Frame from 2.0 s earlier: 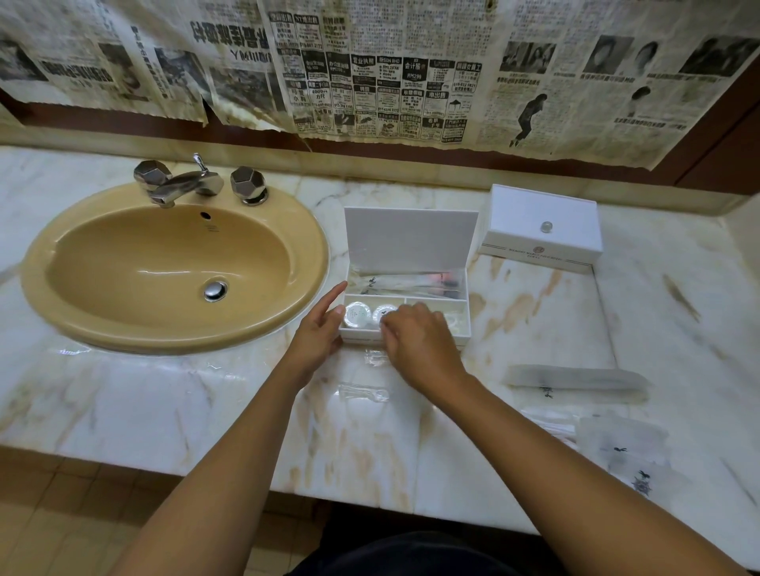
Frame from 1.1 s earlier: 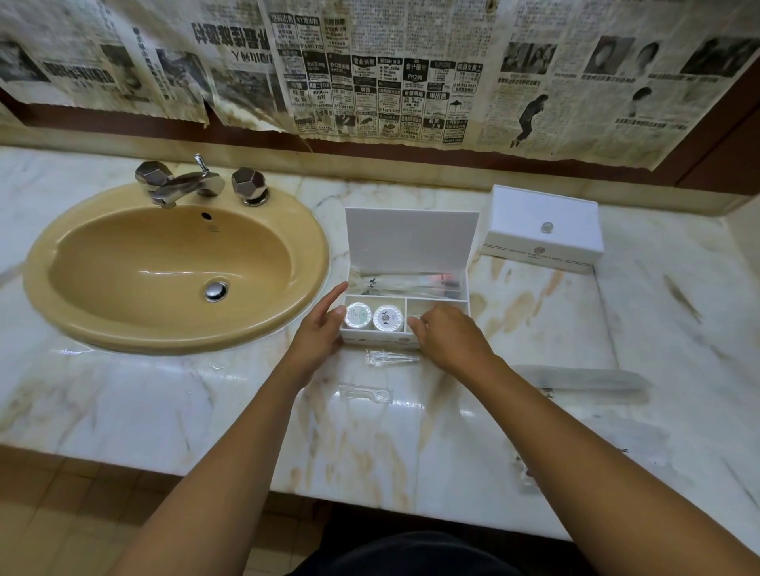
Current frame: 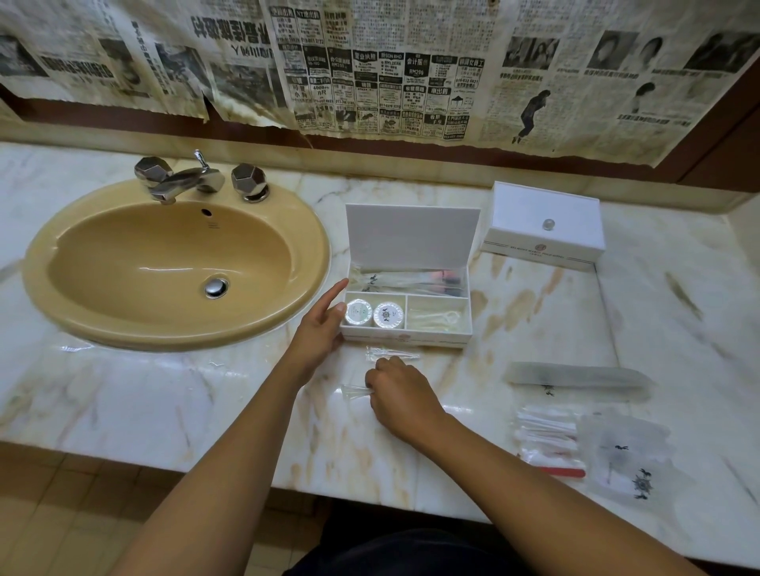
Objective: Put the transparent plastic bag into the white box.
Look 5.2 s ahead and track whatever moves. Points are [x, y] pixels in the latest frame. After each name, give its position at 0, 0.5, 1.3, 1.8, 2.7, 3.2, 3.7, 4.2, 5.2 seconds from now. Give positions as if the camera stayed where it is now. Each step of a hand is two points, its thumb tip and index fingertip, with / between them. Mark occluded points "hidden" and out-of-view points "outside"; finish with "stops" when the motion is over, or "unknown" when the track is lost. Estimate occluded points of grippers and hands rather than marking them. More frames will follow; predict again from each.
clear bag with floss pick: [356, 391] [389, 315] [420, 317] [440, 319] [440, 319] [440, 319] hidden hidden hidden
clear bag with floss pick: [392, 353] [392, 353] [392, 353] [392, 353] [387, 364] [386, 359] [418, 305] [425, 311] [435, 319]
right hand: [382, 385]/[374, 383] [405, 332]/[403, 328] [425, 310]/[433, 327] [386, 337]/[387, 338] [406, 368]/[396, 368] [401, 359]/[394, 362] [443, 299]/[433, 303] [415, 309]/[432, 335] [402, 402]/[398, 393]

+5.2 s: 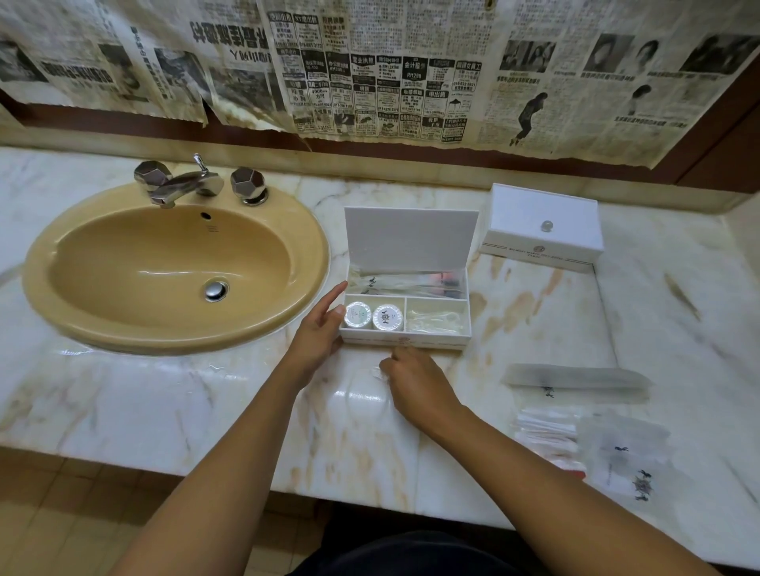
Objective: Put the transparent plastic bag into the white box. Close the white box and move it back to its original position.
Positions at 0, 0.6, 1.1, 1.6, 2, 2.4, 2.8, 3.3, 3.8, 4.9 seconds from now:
white box with hinged lid: [406, 297] [406, 297] [406, 297] [406, 297] [392, 297] [399, 303] [400, 302] [401, 293] [402, 221] [402, 216]
clear bag with floss pick: [382, 373] [393, 299] hidden hidden hidden hidden hidden hidden hidden hidden
left hand: [345, 304]/[352, 280] [345, 303]/[353, 279] [345, 304]/[352, 281] [346, 305]/[350, 282] [344, 306]/[349, 285] [343, 304]/[348, 287] [349, 301]/[350, 287] [355, 299]/[365, 280] [354, 225]/[366, 213] [501, 196]/[499, 177]
right hand: [402, 404]/[398, 395] [411, 310]/[402, 309] [438, 323]/[426, 326] [392, 237]/[390, 213] [407, 235]/[389, 221] [408, 320]/[397, 316] [406, 298]/[418, 266] [433, 291]/[465, 260] [427, 224]/[451, 203] [553, 205]/[578, 190]

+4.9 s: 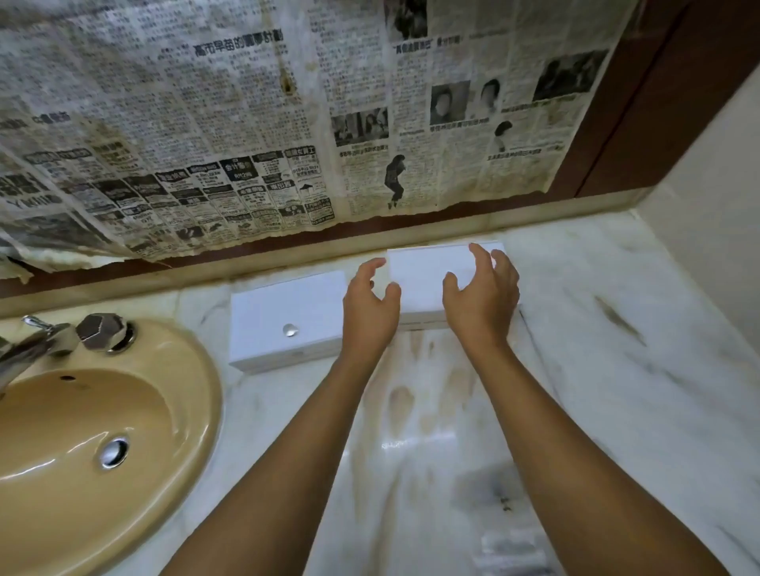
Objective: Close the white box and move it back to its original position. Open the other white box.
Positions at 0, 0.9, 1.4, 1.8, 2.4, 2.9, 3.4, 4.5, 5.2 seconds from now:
white box with hinged lid: [437, 283] [448, 296] [365, 468] [349, 516] [345, 523] [318, 534] [330, 516] [343, 503] [337, 502]
left hand: [390, 281]/[384, 258] [403, 305]/[405, 279] [288, 529]/[291, 485] outside/[277, 548] outside/[260, 539] [259, 551]/[267, 536] [248, 465]/[263, 489] [249, 466]/[267, 484] [240, 468]/[264, 469]
right hand: [453, 272]/[475, 246] [489, 295]/[516, 264] [402, 502]/[423, 447] [380, 553]/[396, 495] [352, 567]/[363, 529] [331, 529]/[339, 513] [364, 535]/[361, 507] [459, 552]/[457, 532] [476, 513]/[470, 484]

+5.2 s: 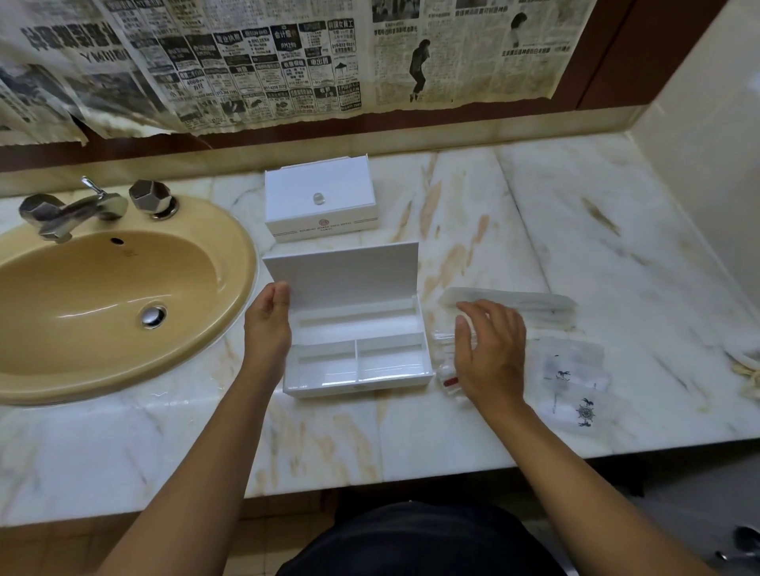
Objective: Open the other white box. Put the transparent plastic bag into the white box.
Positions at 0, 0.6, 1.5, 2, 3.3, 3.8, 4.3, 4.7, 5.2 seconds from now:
long translucent plastic sachet: [513, 303] [513, 303] [510, 298] [477, 232] [324, 323] [308, 323] [354, 323] stops
right hand: [467, 317]/[463, 306] [519, 345]/[522, 340] [491, 303]/[485, 288] [501, 243]/[497, 237] [326, 322]/[353, 338] [310, 314]/[324, 319] [448, 245]/[441, 245] [470, 306]/[462, 291] [477, 302]/[469, 293]

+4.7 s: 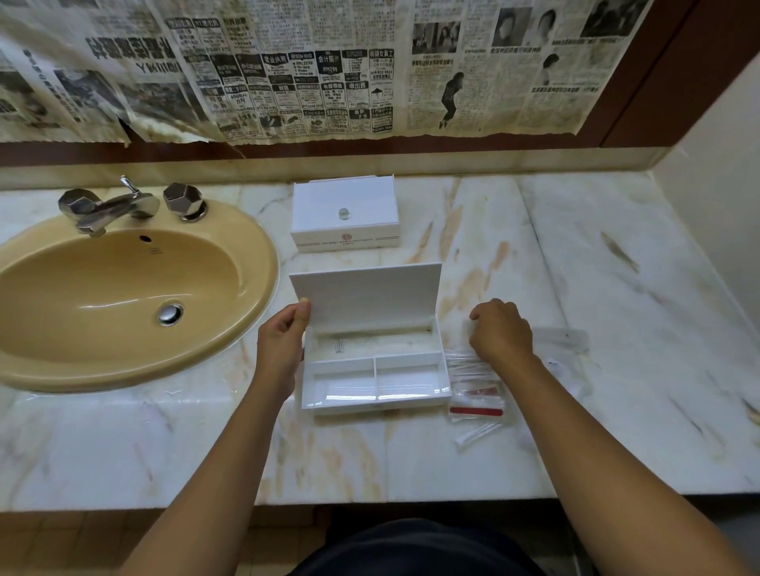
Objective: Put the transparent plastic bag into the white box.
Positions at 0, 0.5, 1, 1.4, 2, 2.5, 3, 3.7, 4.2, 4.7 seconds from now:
long translucent plastic sachet: [549, 338] [549, 338] [547, 337] [530, 327] [366, 235] [327, 336] [318, 338] [368, 338] stops
clear bag with red nail file: [476, 409] [476, 409] [476, 409] [476, 409] [476, 409] [476, 409] [476, 409] [476, 409] [473, 409] [469, 368]
right hand: [485, 330]/[478, 314] [492, 326]/[484, 316] [487, 329]/[480, 317] [486, 311]/[476, 309] [393, 231]/[386, 221] [352, 333]/[349, 338] [324, 331]/[340, 339] [437, 308]/[426, 306] [459, 408]/[456, 387] [458, 362]/[462, 353]

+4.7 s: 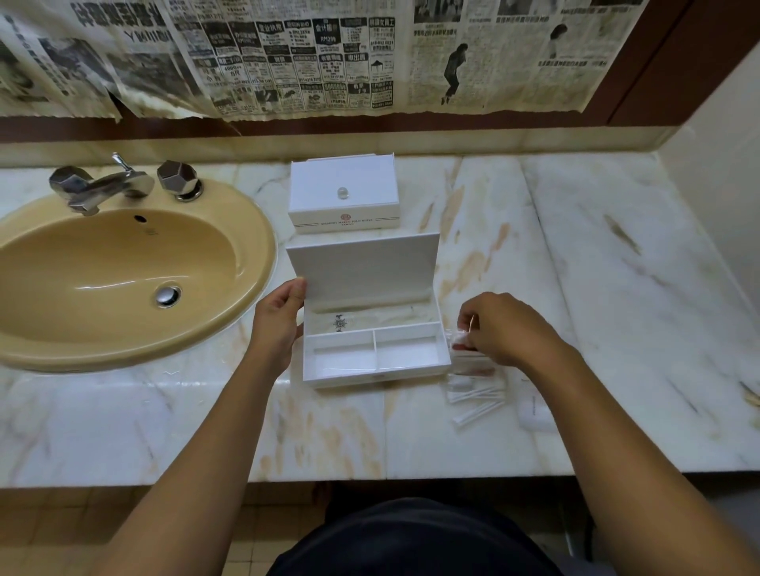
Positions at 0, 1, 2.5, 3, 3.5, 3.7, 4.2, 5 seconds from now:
clear bag with red nail file: [469, 347] [386, 360] [398, 363] stops
clear bag of cotton swabs: [474, 391] hidden [455, 392] [413, 343] [392, 348] [392, 353] [403, 356] [403, 356]
right hand: [458, 342]/[462, 333] [391, 353]/[389, 361] [464, 395]/[446, 395] [403, 335]/[398, 330] [402, 344]/[391, 344] [420, 349]/[402, 343] [403, 327]/[393, 325] [473, 330]/[459, 317]

